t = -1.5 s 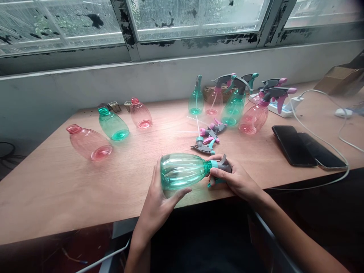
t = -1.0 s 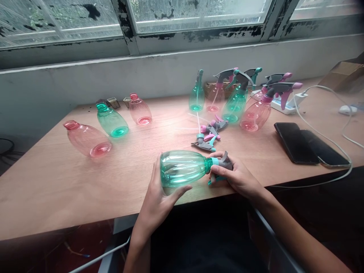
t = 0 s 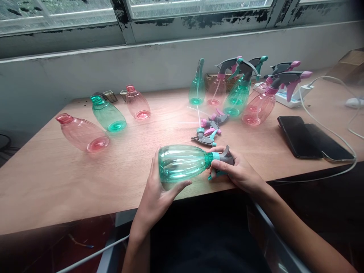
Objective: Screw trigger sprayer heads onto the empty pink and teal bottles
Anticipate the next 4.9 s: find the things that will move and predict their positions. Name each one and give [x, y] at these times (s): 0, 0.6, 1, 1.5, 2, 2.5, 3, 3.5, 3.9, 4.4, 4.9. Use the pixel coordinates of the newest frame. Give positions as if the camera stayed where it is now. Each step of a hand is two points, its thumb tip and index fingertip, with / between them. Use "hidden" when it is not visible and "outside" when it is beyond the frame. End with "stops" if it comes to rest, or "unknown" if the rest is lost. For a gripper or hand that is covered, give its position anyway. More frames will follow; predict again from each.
left hand: [189, 179]/[168, 149] [190, 179]/[168, 147] [191, 179]/[167, 147] [191, 179]/[166, 146] [191, 179]/[168, 148] [191, 179]/[167, 147] [191, 179]/[167, 147] [190, 180]/[177, 160] [191, 181]/[179, 163] stops

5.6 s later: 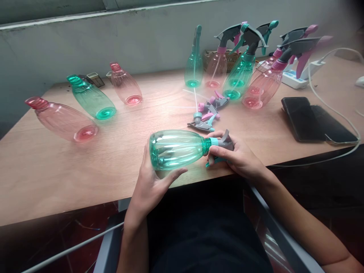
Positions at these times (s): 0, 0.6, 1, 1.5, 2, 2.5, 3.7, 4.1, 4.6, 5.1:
left hand: [186, 167]/[173, 149] [185, 167]/[173, 150] [185, 169]/[151, 131] [187, 173]/[147, 130] [185, 168]/[155, 131] [187, 170]/[150, 129] [187, 168]/[161, 135] [186, 168]/[155, 132] [188, 167]/[159, 133] [188, 168]/[160, 132]

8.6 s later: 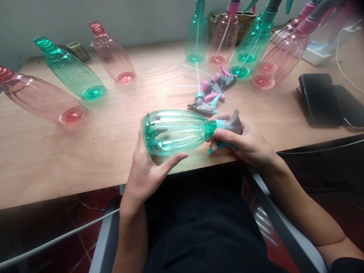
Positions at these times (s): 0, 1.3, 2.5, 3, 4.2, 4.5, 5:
left hand: [187, 154]/[156, 114] [182, 155]/[140, 110] [180, 154]/[149, 115] [177, 151]/[144, 112] [181, 158]/[149, 118] [173, 151]/[140, 113] [176, 152]/[141, 111]
right hand: [212, 133]/[209, 123] [210, 135]/[206, 124] [207, 138]/[206, 125] [208, 136]/[207, 123] [209, 136]/[206, 138] [211, 133]/[212, 134] [211, 134]/[211, 133]

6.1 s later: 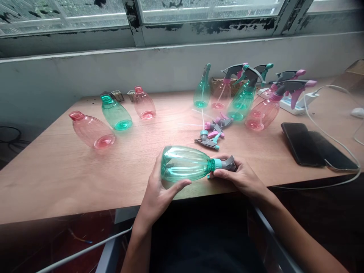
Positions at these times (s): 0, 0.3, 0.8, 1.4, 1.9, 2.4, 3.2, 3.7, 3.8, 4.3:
teal spray bottle with grey trigger head: [189, 164] [192, 165] [191, 164] [197, 158] [258, 123] [248, 115] stops
left hand: [189, 177]/[171, 149] [193, 183]/[168, 147] [192, 182]/[161, 143] [189, 178]/[165, 144] [185, 173]/[170, 145] [185, 172]/[171, 145] stops
right hand: [212, 173]/[208, 164] [212, 171]/[210, 157] [212, 166]/[215, 158] [238, 152]/[232, 147] [275, 104]/[275, 104] [318, 101]/[310, 99] [292, 143]/[309, 138] [288, 139]/[305, 133] [288, 140]/[304, 132] [288, 140]/[308, 133]

